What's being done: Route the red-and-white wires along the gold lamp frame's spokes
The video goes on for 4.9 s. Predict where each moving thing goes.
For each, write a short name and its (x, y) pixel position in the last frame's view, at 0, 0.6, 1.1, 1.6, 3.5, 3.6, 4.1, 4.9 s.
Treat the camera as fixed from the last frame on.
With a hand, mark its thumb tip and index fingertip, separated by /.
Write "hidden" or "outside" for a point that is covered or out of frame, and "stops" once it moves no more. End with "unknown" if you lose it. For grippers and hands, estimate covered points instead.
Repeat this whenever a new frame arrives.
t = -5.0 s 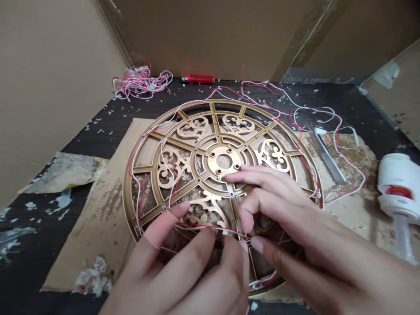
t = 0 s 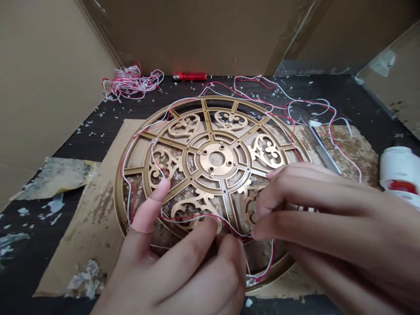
red-and-white wire strand: (233, 229) (236, 233) (237, 232) (239, 235) (219, 241) (221, 241) (221, 238) (246, 238)
left hand: (242, 281)/(241, 267) (230, 261)/(234, 263) (215, 261)/(231, 264) (233, 277)/(234, 268) (228, 289)/(249, 250) (236, 290)/(250, 259) (239, 289)/(253, 264) (213, 274)/(242, 258)

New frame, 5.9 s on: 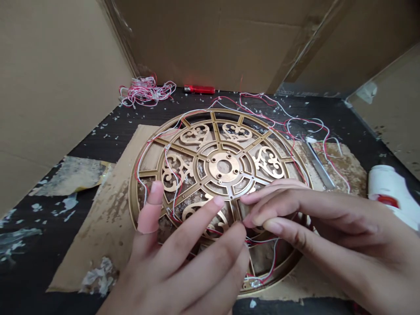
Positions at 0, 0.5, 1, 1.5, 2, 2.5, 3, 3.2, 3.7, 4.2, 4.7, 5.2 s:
left hand: (227, 272)/(245, 256) (227, 273)/(243, 259) (232, 281)/(249, 259) (223, 270)/(246, 257) (226, 267)/(244, 257) (231, 280)/(243, 255) (226, 274)/(242, 260) (227, 273)/(242, 259) (231, 271)/(245, 257) (226, 284)/(241, 266) (224, 274)/(243, 260) (218, 276)/(249, 259)
right hand: (247, 253)/(266, 226) (265, 210)/(271, 237) (248, 246)/(282, 257) (232, 256)/(258, 231) (252, 227)/(264, 236) (263, 221)/(274, 243) (223, 241)/(245, 219) (226, 242)/(248, 220) (236, 232)/(254, 235) (252, 226)/(259, 236) (251, 229)/(248, 215) (259, 221)/(247, 216)

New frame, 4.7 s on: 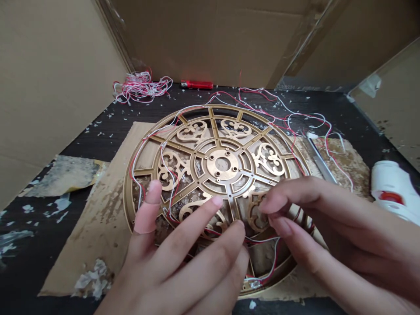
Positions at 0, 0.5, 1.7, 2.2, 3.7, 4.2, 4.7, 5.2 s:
red-and-white wire strand: (252, 240) (254, 239) (247, 238) (248, 237) (240, 235) (233, 244) (235, 236) (236, 232)
left hand: (223, 275)/(242, 260) (217, 278)/(248, 259) (217, 267)/(243, 258) (217, 266)/(237, 272) unknown
right hand: (250, 229)/(247, 215) (259, 221)/(246, 215) unknown

